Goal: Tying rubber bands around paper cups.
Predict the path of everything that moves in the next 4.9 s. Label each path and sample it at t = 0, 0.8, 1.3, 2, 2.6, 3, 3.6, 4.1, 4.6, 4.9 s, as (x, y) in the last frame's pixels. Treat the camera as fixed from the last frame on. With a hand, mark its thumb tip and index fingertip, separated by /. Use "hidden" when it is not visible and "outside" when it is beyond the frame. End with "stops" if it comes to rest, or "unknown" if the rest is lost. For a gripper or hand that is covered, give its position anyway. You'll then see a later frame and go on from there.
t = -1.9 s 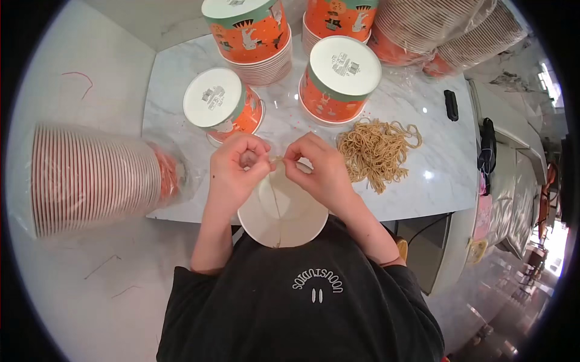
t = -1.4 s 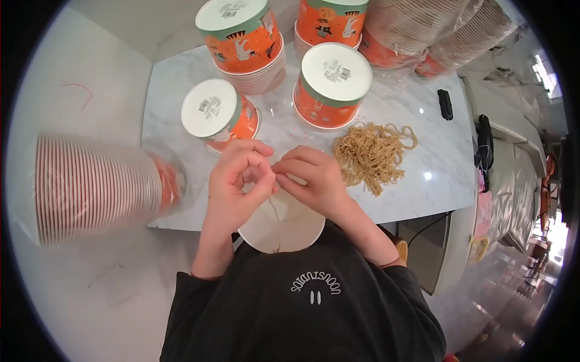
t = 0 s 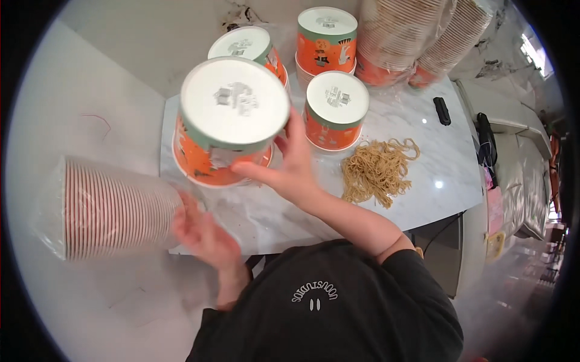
orange Halloween paper cup: (230, 118) (235, 139) stops
orange Halloween paper cup: (335, 109) (338, 105) (339, 95) (272, 144) (295, 162) (304, 167) stops
tan string: hidden hidden hidden hidden hidden (336, 203) (330, 207) (337, 202) (323, 191) (316, 188)
left hand: (202, 215)/(177, 208) (258, 187)/(236, 173) (320, 164)/(303, 141) (203, 182)/(191, 162) (303, 200)/(311, 182) (334, 218)/(336, 191) (324, 208)/(327, 208) (326, 213)/(323, 188) (304, 201)/(305, 174) (307, 201)/(305, 175)
right hand: (235, 169)/(276, 99) (321, 115)/(371, 77) (318, 114)/(369, 63) (300, 220)/(344, 144) (357, 160)/(358, 157) (343, 203)/(343, 197) (347, 204)/(345, 187) (340, 205)/(340, 201) (330, 196)/(330, 190) (322, 191)/(323, 186)

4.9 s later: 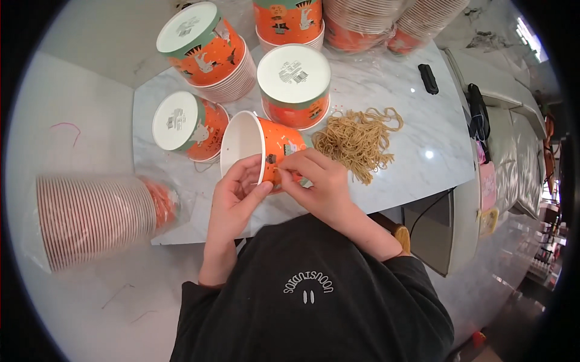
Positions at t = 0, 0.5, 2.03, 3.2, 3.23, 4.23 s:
orange Halloween paper cup: (262, 151) (264, 151) (286, 204) (298, 208) (298, 209) (275, 205)
tan string: (277, 169) (278, 168) (295, 166) (286, 161) (286, 161) (277, 154)
left hand: (268, 184)/(266, 155) (274, 185)/(269, 153) (291, 176)/(288, 164) (281, 166)/(287, 168) (279, 166)/(286, 169) (277, 162)/(271, 138)
right hand: (285, 172)/(285, 167) (287, 171)/(288, 166) (302, 170)/(300, 166) (297, 161)/(283, 152) (296, 162)/(283, 153) (285, 160)/(280, 153)

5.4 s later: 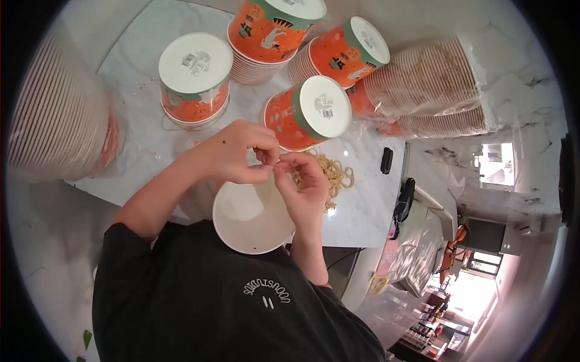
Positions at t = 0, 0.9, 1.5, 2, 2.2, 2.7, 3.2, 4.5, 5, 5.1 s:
tan string: (275, 165) (266, 168) (266, 167) (262, 169) (262, 170) (255, 169) (259, 172) (261, 178) stops
left hand: (265, 169)/(267, 164) (262, 162)/(262, 167) (260, 164)/(262, 166) (257, 167)/(259, 167) (257, 168)/(258, 168) (251, 164)/(253, 166) (253, 168)/(255, 170) (255, 172)/(258, 178) (253, 176)/(257, 176) (254, 179)/(258, 178)
right hand: (277, 169)/(285, 155) (270, 173)/(275, 163) (269, 171)/(274, 156) (265, 170)/(268, 163) (264, 173)/(269, 168) (262, 173)/(263, 168) (263, 178)/(264, 171) (263, 182)/(266, 177) stops

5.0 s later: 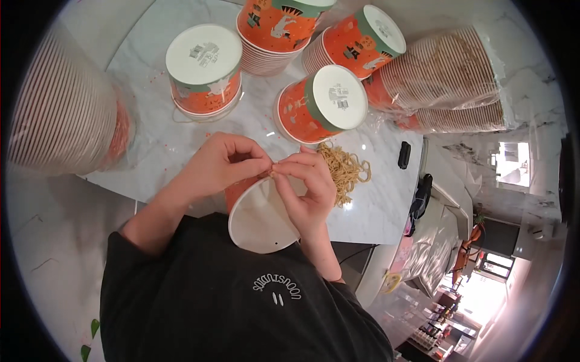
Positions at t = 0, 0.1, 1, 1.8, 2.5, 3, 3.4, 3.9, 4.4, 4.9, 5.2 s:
left hand: (264, 168)/(268, 168) (264, 171)/(268, 171) (265, 168)/(268, 170) (259, 164)/(260, 163) (259, 164)/(263, 161) (256, 156)/(257, 155) (256, 151)/(257, 150) (257, 170)/(263, 157) (257, 159)/(256, 159) (276, 171)/(278, 160) (260, 166)/(249, 146)
right hand: (273, 175)/(275, 167) (272, 175)/(275, 168) (273, 177)/(275, 171) (270, 175)/(275, 167) (269, 174)/(274, 166) (274, 177)/(278, 170) (276, 176)/(280, 169) (283, 176)/(287, 169) (276, 180)/(280, 172) (276, 175)/(283, 167) (262, 180)/(267, 174)

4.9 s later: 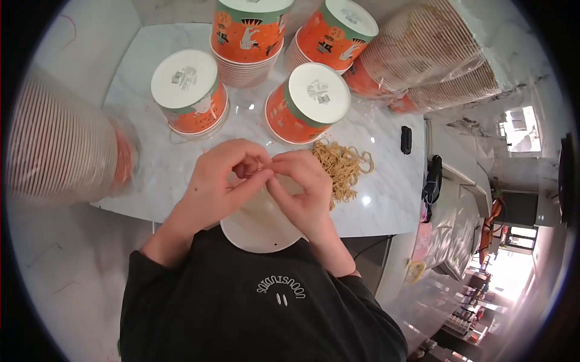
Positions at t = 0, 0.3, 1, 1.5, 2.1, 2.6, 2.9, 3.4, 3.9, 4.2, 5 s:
orange Halloween paper cup: (263, 210) (262, 216) (273, 217) (268, 185) (256, 173) (256, 173) (256, 173) (264, 162) (257, 214) (247, 209) (245, 205)
tan string: (266, 168) (250, 175) (238, 188) (247, 193) (273, 206) (267, 215) (257, 220) (317, 197) (260, 199) (266, 211) (267, 215)
left hand: (263, 175)/(263, 163) (244, 171)/(229, 155) (212, 196)/(194, 182) (211, 268)/(212, 263) (258, 250)/(270, 236) (248, 233)/(251, 228) (247, 223)/(245, 218) (224, 195)/(233, 191) (244, 194)/(252, 179) (250, 204)/(260, 187) (254, 237)/(262, 195)
right hand: (266, 179)/(271, 170) (256, 186)/(258, 179) (268, 190)/(265, 179) (294, 150)/(298, 147) (269, 251)/(265, 224) (296, 228)/(295, 208) (261, 234)/(263, 218) (323, 211)/(326, 205) (271, 206)/(273, 201) (274, 213)/(275, 207) (278, 217)/(277, 209)

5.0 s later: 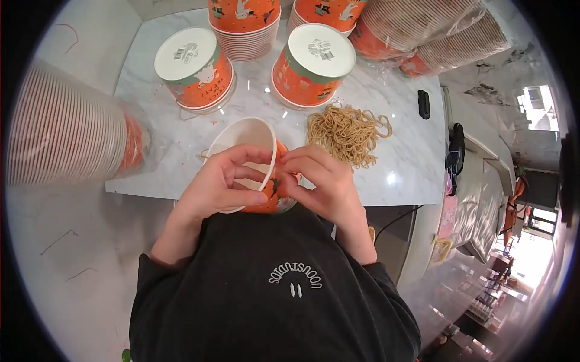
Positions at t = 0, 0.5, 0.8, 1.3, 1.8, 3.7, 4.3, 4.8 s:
orange Halloween paper cup: (254, 167) (254, 167) (254, 166) (251, 172) (247, 179) (269, 175) stops
tan string: (276, 176) (277, 175) (277, 175) (265, 171) (283, 171) (275, 132) (249, 156) (244, 155)
left hand: (263, 200)/(271, 156) (264, 201)/(272, 160) (265, 201)/(273, 162) (264, 180)/(273, 167) (265, 175)/(268, 176) (272, 143)/(272, 134) (277, 129)/(270, 119) (270, 133)/(276, 115)
right hand: (288, 178)/(285, 167) (289, 179)/(284, 170) (289, 180)/(284, 171) (285, 178)/(284, 168) (297, 173)/(294, 165) (291, 132)/(294, 125) (293, 126)/(299, 112) (283, 131)/(289, 117)

